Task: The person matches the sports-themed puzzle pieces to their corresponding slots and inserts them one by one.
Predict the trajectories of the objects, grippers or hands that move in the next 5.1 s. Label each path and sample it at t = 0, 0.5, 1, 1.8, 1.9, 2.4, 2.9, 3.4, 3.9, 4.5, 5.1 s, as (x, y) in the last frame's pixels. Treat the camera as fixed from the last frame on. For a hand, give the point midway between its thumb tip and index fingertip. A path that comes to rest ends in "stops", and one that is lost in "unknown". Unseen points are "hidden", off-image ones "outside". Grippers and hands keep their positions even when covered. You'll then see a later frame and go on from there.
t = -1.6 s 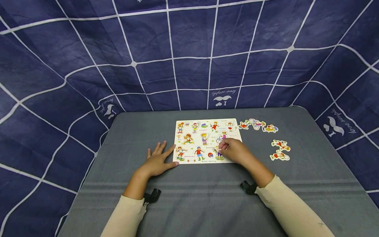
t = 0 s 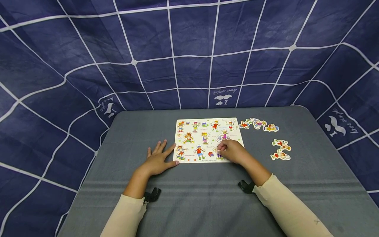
narrow puzzle piece of child in red top: (281, 155) (281, 155) (281, 155) (281, 155) (281, 155) (281, 155) (281, 155) (281, 155) (281, 155) (277, 153) (268, 149)
right hand: (218, 153) (219, 151) (228, 148) (251, 146) (254, 146) (272, 150) (278, 157) (280, 157) (281, 157) (277, 154) (268, 148)

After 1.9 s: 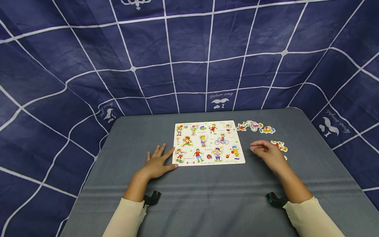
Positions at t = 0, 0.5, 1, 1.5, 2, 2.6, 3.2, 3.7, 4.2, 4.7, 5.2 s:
narrow puzzle piece of child in red top: (276, 156) (276, 156) (276, 156) (276, 155) (275, 154) (272, 153) (263, 148) (256, 145) (247, 140) (241, 136) (236, 131)
right hand: (251, 147) (268, 151) (275, 157) (277, 158) (277, 158) (273, 155) (264, 149) (256, 146) (249, 141) (243, 137) (236, 131)

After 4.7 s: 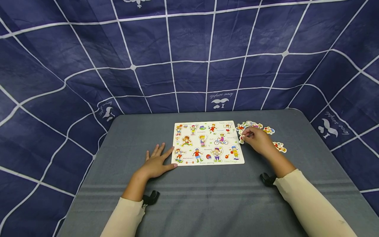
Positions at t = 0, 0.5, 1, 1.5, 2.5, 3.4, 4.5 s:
narrow puzzle piece of child in red top: (242, 136) (236, 131) (232, 128) (229, 128) stops
right hand: (243, 137) (236, 131) (231, 127) (228, 126) (227, 128) (226, 128) (234, 124)

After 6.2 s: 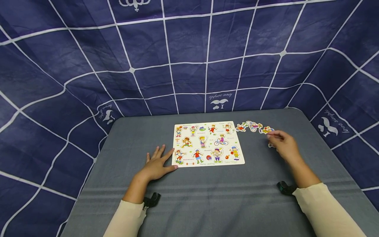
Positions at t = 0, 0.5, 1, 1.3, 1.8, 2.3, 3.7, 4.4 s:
puzzle piece of leaping child in red shirt: (272, 145) (272, 145) (277, 146) (277, 145) (276, 145) (272, 143) (249, 137) (237, 134)
right hand: (270, 136) (277, 142) (280, 147) (280, 148) (280, 147) (276, 143) (252, 137) (238, 134)

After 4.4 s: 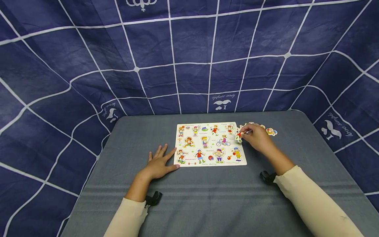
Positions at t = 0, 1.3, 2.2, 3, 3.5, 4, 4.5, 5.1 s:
puzzle piece of leaping child in red shirt: (240, 135) (220, 130) (216, 129) stops
right hand: (241, 135) (221, 128) (215, 128) (214, 129) (213, 129) (215, 127) (222, 123) (235, 120)

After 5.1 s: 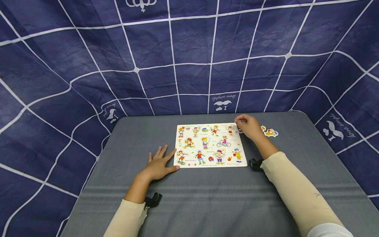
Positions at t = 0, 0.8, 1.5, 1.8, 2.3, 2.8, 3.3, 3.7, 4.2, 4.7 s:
puzzle piece of child in red shirt and blue shorts: (245, 129) (245, 129) (244, 129) (244, 129) (244, 126) (245, 126) (244, 126) (240, 127) (232, 131) (223, 136)
right hand: (235, 120) (245, 125) (244, 129) (244, 129) (245, 127) (246, 127) (245, 127) (240, 129) (233, 133) (222, 138)

